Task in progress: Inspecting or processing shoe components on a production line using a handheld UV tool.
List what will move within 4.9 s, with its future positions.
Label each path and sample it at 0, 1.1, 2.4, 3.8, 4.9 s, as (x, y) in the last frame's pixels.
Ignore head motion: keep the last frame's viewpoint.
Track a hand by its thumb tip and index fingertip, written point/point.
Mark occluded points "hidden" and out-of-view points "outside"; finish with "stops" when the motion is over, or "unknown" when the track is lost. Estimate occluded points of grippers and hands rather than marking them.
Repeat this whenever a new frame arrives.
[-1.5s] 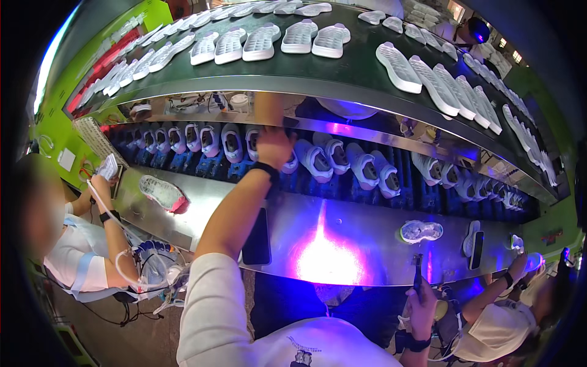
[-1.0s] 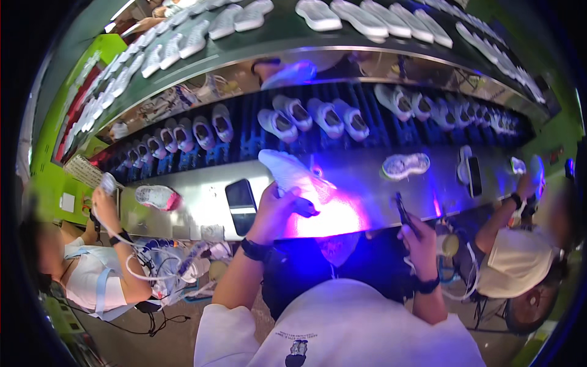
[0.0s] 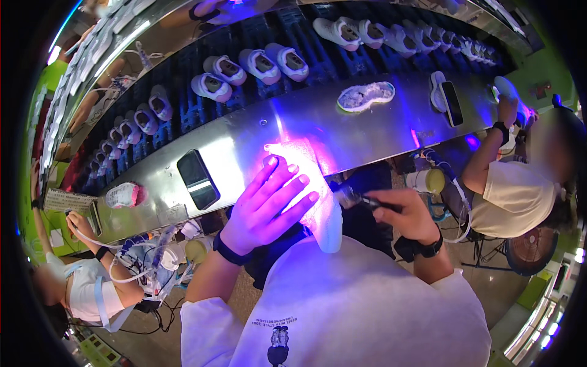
black handheld brush tool: (365, 200) (359, 194) (354, 187) (340, 162) (382, 142)
white shoe upper on last: (312, 191) (296, 183) (306, 183) (296, 174) (178, 102)
left hand: (298, 207)/(314, 194) (280, 202)/(283, 166) (312, 197)/(308, 182) (270, 175)/(297, 178) (181, 101)/(166, 103)
right hand: (374, 213)/(366, 195) (365, 207)/(359, 187) (361, 199)/(352, 179) (360, 175)/(347, 152) (381, 163)/(379, 144)

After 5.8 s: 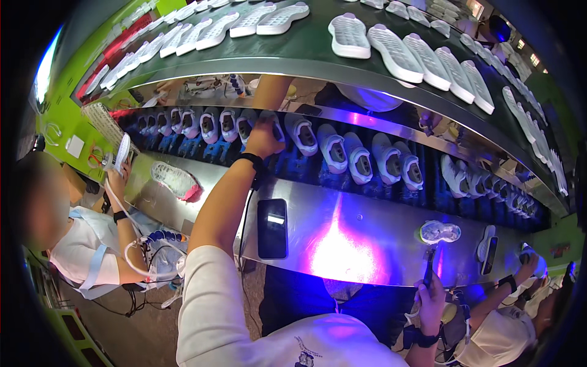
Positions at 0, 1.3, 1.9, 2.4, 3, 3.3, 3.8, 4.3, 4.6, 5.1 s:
black handheld brush tool: (428, 268) (435, 298) (425, 306) (419, 308) (421, 309) (429, 300) (426, 294) (424, 295) (427, 307) (428, 304)
white shoe upper on last: (301, 135) (414, 323) (411, 305) (404, 296) (395, 296) (402, 297) (401, 298) (402, 300) (410, 290) (401, 287)
left hand: (282, 144)/(276, 114) (390, 325)/(409, 325) (389, 306)/(407, 303) (377, 295)/(405, 285) (364, 299)/(394, 279) (376, 308)/(400, 282) (392, 314)/(394, 285) (398, 308)/(389, 290) (407, 299)/(396, 281) (398, 280)/(390, 280)
right hand: (420, 286)/(427, 269) (433, 311)/(443, 291) (424, 319)/(425, 302) (417, 321)/(418, 304) (422, 319)/(427, 304) (425, 312)/(429, 295) (425, 305)/(426, 288) (422, 307)/(426, 289) (428, 318)/(428, 301) (428, 316)/(433, 299)

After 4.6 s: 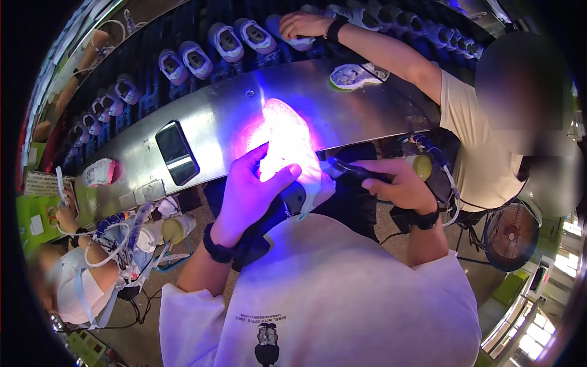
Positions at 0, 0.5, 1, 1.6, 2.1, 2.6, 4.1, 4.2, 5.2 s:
black handheld brush tool: (356, 171) (354, 165) (330, 153) (342, 149) (366, 123) (359, 115) (379, 150) (378, 153) (380, 175)
white shoe upper on last: (292, 154) (276, 155) (264, 168) (258, 144) (129, 81) stops
white shoe upper on last: (172, 66) (172, 66) (172, 66) (172, 66) (172, 66) (138, 63) (159, 65) stops
white shoe upper on last: (195, 60) (195, 60) (195, 60) (195, 60) (195, 60) (195, 60) (373, 170) (372, 171) (343, 145)
left hand: (298, 169)/(284, 150) (274, 148)/(278, 152) (252, 162)/(268, 172) (254, 141)/(274, 138) (141, 76)/(127, 79) (173, 68)/(157, 63) (329, 183)/(352, 172) (328, 182)/(351, 170) (303, 161)/(325, 130)
right hand: (364, 185)/(352, 162) (364, 182)/(357, 157) (352, 167)/(335, 140) (343, 168)/(338, 139) (366, 146)/(366, 123) (362, 137)/(363, 116) (384, 166)/(381, 139) (384, 170)/(381, 144) (382, 187)/(373, 168)

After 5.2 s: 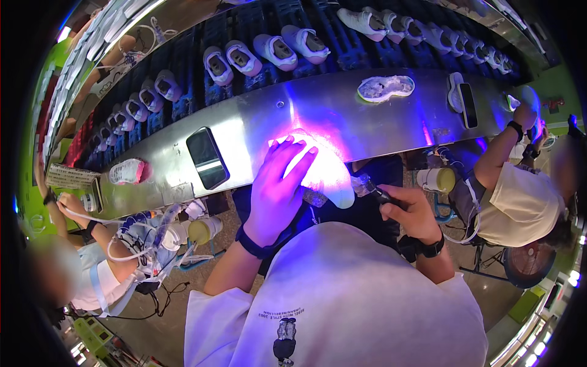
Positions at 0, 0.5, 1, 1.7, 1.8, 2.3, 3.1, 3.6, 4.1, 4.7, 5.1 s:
black handheld brush tool: (381, 194) (378, 188) (382, 168) (370, 167) (366, 169) (373, 172) (360, 163) (363, 155) (351, 162) (411, 135) (395, 121)
white shoe upper on last: (323, 171) (313, 171) (320, 171) (315, 179) (312, 179) (320, 161) (297, 174) (315, 168) (278, 145) (167, 88) (167, 82)
white shoe upper on last: (217, 66) (217, 66) (217, 66) (217, 66) (217, 66) (217, 66) (217, 66) (217, 66) (217, 66) (217, 66) (188, 69)
left hand: (299, 179)/(317, 150) (292, 187)/(300, 150) (313, 201)/(317, 155) (325, 205)/(327, 171) (323, 200)/(325, 170) (329, 174)/(325, 165) (278, 162)/(301, 173) (297, 169)/(334, 184) (269, 143)/(280, 130) (176, 79)/(163, 79) (206, 72)/(189, 67)
right hand: (382, 207)/(374, 186) (379, 204)/(374, 179) (380, 183)/(375, 160) (373, 185)/(363, 161) (369, 190)/(361, 165) (381, 185)/(372, 163) (381, 179)/(366, 153) (375, 170)/(365, 145) (361, 181)/(354, 154) (414, 159)/(416, 139) (399, 147)/(399, 128)

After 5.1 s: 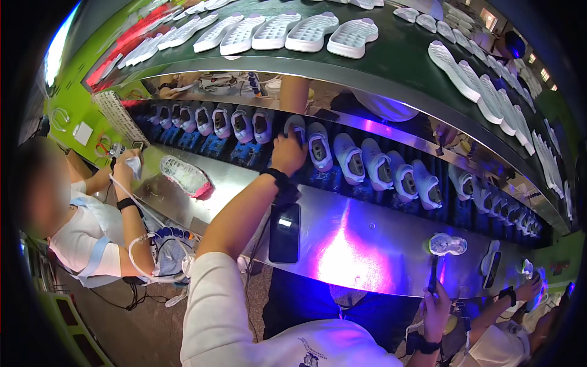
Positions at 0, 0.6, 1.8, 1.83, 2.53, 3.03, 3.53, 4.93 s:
black handheld brush tool: (432, 274) (442, 288) (441, 310) (439, 311) (431, 317) (423, 324) (422, 322) (426, 310)
white shoe upper on last: (319, 147) (311, 145) (416, 331) (416, 330) (414, 310) (407, 313) (405, 304) (399, 309)
left hand: (301, 139)/(288, 122) (313, 140)/(303, 124) (403, 330)/(421, 331) (403, 330)/(421, 331) (392, 306)/(417, 304) (384, 308)/(412, 302) (378, 306)/(407, 290) (400, 328)/(395, 302)
right hand: (426, 296)/(432, 280) (434, 306)/(441, 291) (439, 323)/(447, 309) (437, 324)/(445, 310) (430, 329)/(433, 315) (420, 336)/(421, 322) (418, 334)/(419, 321) (423, 320)/(425, 308)

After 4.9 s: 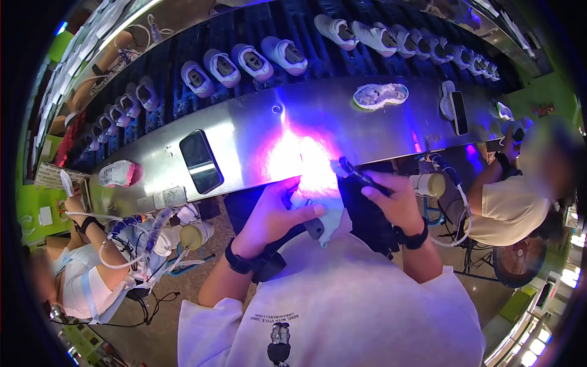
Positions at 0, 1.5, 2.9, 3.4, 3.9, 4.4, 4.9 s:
black handheld brush tool: (363, 177) (373, 160) (373, 157) (389, 144) (395, 136) (397, 133) (407, 129)
white shoe upper on last: (319, 188) (317, 167) (325, 162) (165, 91) (154, 88) (174, 81) (173, 78)
left hand: (324, 211)/(313, 182) (292, 165)/(318, 174) (332, 186)/(311, 147) (172, 90)/(156, 92) (167, 83)/(155, 83) (182, 77)/(173, 71) (204, 77)/(199, 83)
right hand: (365, 191)/(361, 176) (386, 173)/(380, 153) (378, 174)/(377, 152) (388, 163)/(386, 147) (393, 153)/(392, 139) (397, 153)/(397, 138) (405, 150)/(405, 133)

